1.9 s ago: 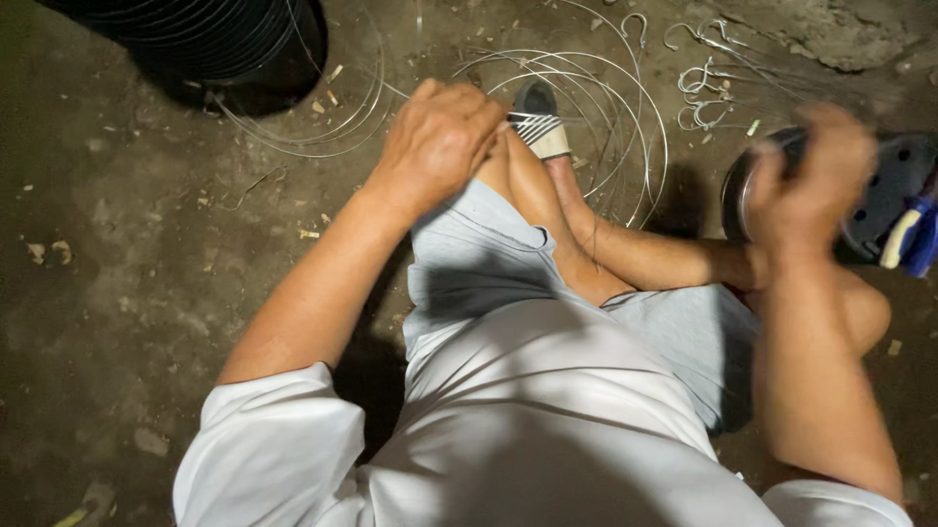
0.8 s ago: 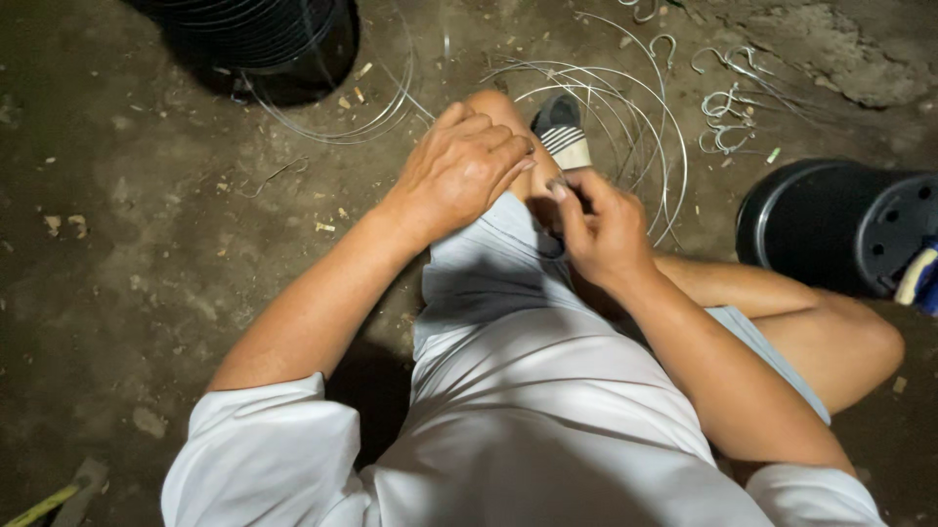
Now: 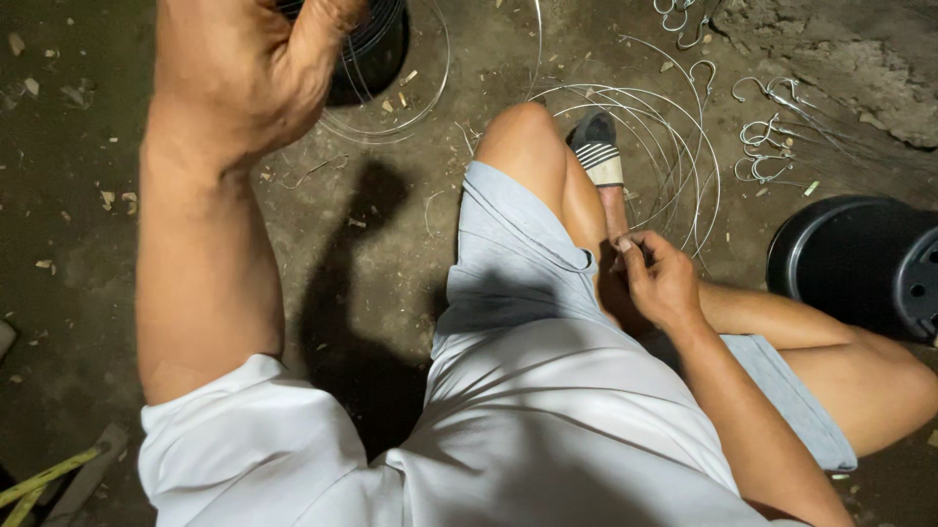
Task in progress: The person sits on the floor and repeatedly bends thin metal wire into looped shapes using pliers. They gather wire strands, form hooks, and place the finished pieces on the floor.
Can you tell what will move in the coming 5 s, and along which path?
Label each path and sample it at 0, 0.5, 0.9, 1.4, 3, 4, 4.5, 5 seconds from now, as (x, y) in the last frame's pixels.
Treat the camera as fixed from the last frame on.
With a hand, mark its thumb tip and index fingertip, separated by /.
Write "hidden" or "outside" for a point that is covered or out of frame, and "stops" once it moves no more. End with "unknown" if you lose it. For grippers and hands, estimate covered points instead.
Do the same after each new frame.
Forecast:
short piece of thin wire: (508, 93) (486, 83) (526, 198) (675, 19) hidden hidden hidden hidden
tall stack of black plastic pots: (359, 44) (359, 44) (359, 44) (359, 44) (359, 44) outside outside outside
left hand: outside/(348, 13) (472, 95)/(474, 66) (511, 209)/(507, 186) (537, 307)/(568, 287) (406, 193)/(393, 174) outside unknown
right hand: (625, 246)/(621, 245) (606, 236)/(606, 215) (523, 130)/(496, 137) (688, 111)/(677, 74) unknown

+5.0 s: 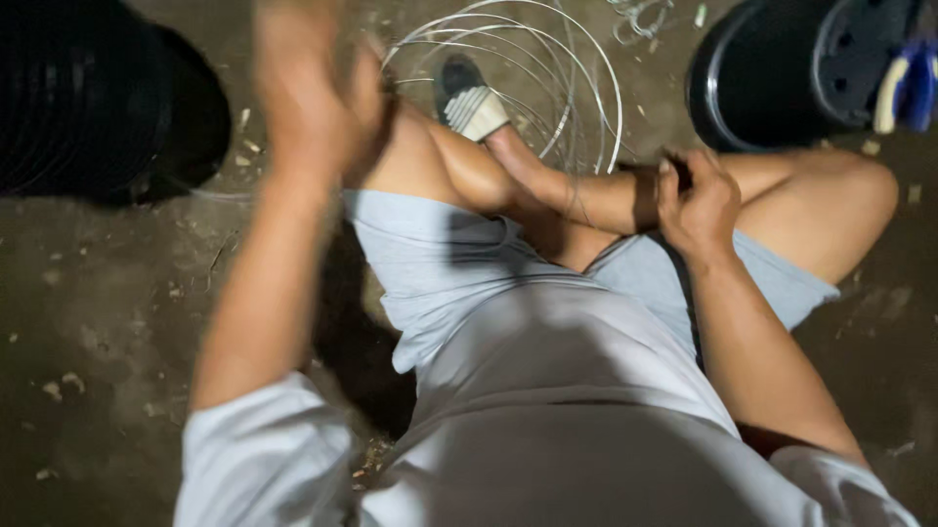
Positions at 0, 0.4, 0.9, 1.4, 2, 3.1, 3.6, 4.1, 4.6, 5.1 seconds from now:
bundle of thin wire strands: (550, 59) (550, 59) (558, 106) (568, 105) (547, 85) (553, 77) (539, 90) (501, 53) (517, 54) (556, 58)
right hand: (663, 165)/(668, 154) (580, 166)/(612, 131) (562, 140)/(560, 124) (571, 146)/(565, 149) (562, 31)/(566, 12) outside unknown

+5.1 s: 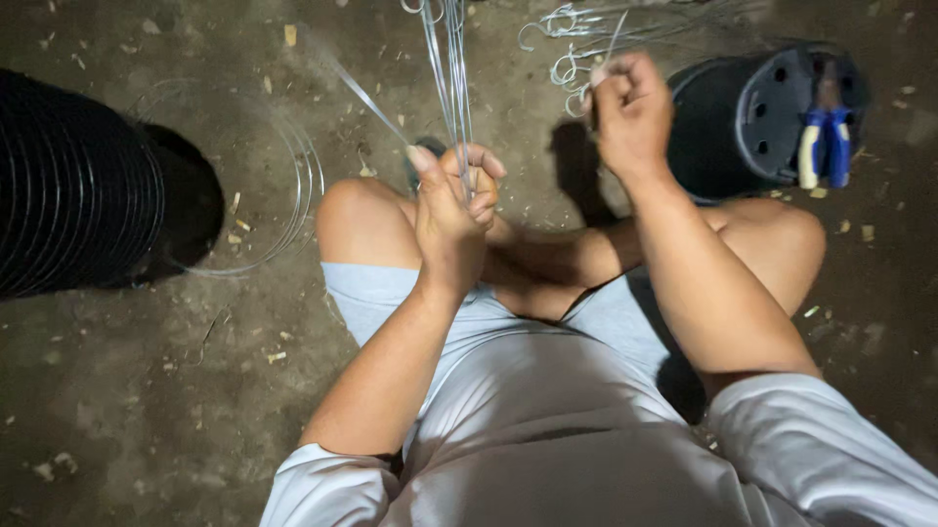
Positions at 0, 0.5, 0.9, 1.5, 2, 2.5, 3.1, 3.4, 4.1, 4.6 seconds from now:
bundle of thin wire strands: (460, 154) (617, 164) (670, 180) (739, 204) (583, 212) (436, 218) (409, 217) (351, 187) (324, 159) (294, 153)
left hand: (420, 153)/(498, 172) (581, 215)/(574, 213) (618, 247)/(611, 231) (629, 281)/(618, 278) (590, 242)/(613, 211) (397, 192)/(434, 184) (293, 165)/(324, 151) (167, 125)/(204, 101) (141, 83)/(175, 70) (123, 66)/(157, 60)
right hand: (592, 79)/(596, 80) (706, 80)/(697, 76) (634, 212)/(620, 185) (734, 216)/(695, 229) (584, 252)/(573, 246) (514, 278)/(507, 253) (501, 264)/(501, 244) (504, 247)/(537, 244) (616, 240)/(608, 229) (661, 249)/(653, 234)

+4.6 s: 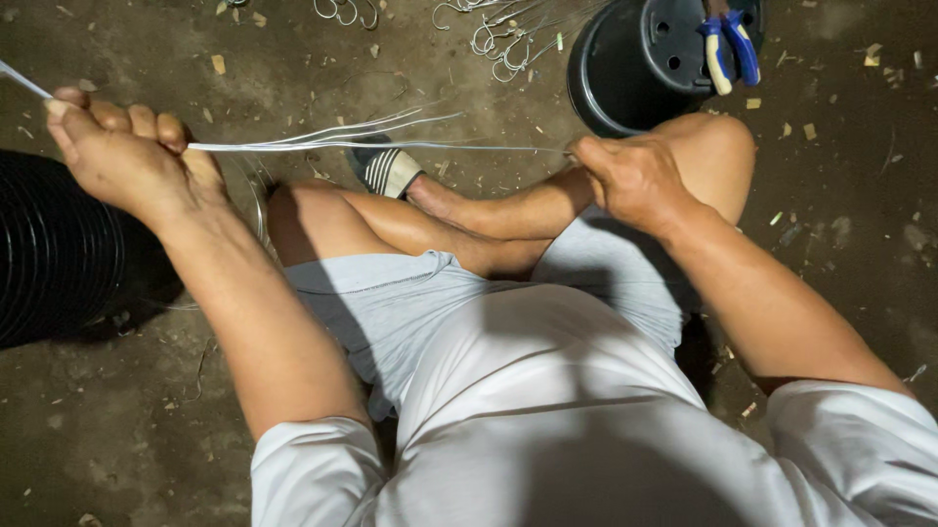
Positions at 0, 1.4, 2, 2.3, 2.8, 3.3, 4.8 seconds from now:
bundle of thin wire strands: (220, 148) (323, 159) (481, 131) (443, 137) (369, 129) (402, 90) (376, 89)
left hand: (49, 108)/(80, 98) (198, 143)/(219, 135) (393, 132)/(405, 131) (341, 149)/(355, 142) (341, 123)/(347, 110) (430, 84)/(430, 75) (319, 70)/(380, 60)
right hand: (593, 169)/(579, 156) (438, 130)/(406, 129) (519, 99)/(495, 106) (525, 74)/(503, 80) (491, 111)/(476, 151) (482, 168)/(491, 93) (484, 164)/(489, 165)

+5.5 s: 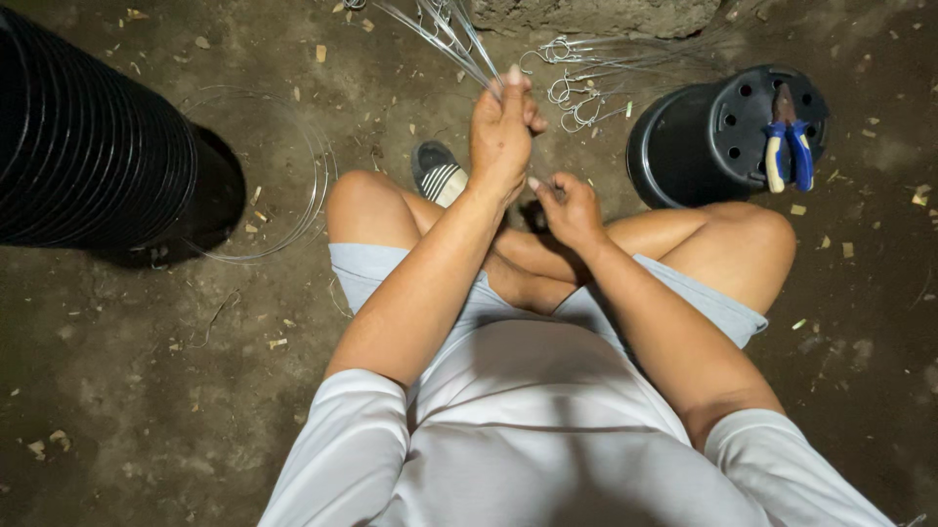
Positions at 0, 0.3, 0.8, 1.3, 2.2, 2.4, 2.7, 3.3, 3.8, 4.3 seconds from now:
bundle of thin wire strands: (495, 91) (467, 92) (531, 108) (582, 183) (563, 259) (559, 249) (540, 242) (540, 219) (549, 218) (549, 217)
left hand: (509, 69)/(527, 89) outside/(409, 30) (531, 115)/(552, 105) (558, 215)/(554, 199) (508, 266)/(518, 257) (496, 260)/(503, 252) (467, 254)/(480, 245) (441, 238)/(457, 227) (452, 232)/(462, 217) (471, 231)/(481, 217)
right hand: (533, 186)/(546, 194) (547, 171)/(539, 181) (549, 149)/(537, 145) (618, 222)/(632, 189) (620, 274)/(608, 264) (612, 263)/(611, 253) (617, 256)/(611, 247) (646, 242)/(623, 217) (673, 257)/(658, 227) (708, 266)/(686, 232)

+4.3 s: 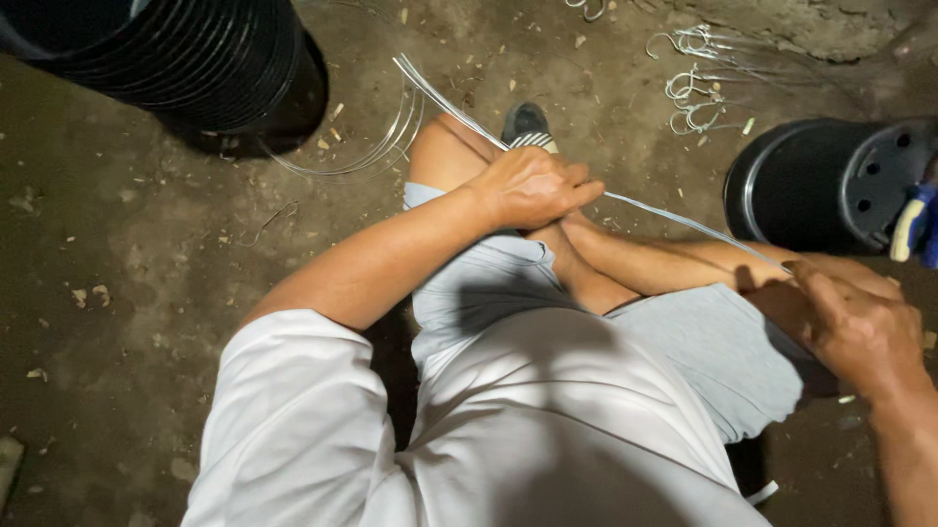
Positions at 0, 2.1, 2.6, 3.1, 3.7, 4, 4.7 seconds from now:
bundle of thin wire strands: (652, 209) (701, 47) (598, 33) (551, 19) (554, 23) (562, 30) (557, 64)
left hand: (568, 200)/(584, 188) outside outside outside outside outside outside
right hand: (805, 308)/(795, 266) (710, 86)/(716, 52) (625, 84)/(621, 61) (615, 93)/(612, 77) (643, 119)/(639, 104) (667, 139)/(660, 120) (698, 186)/(689, 165)

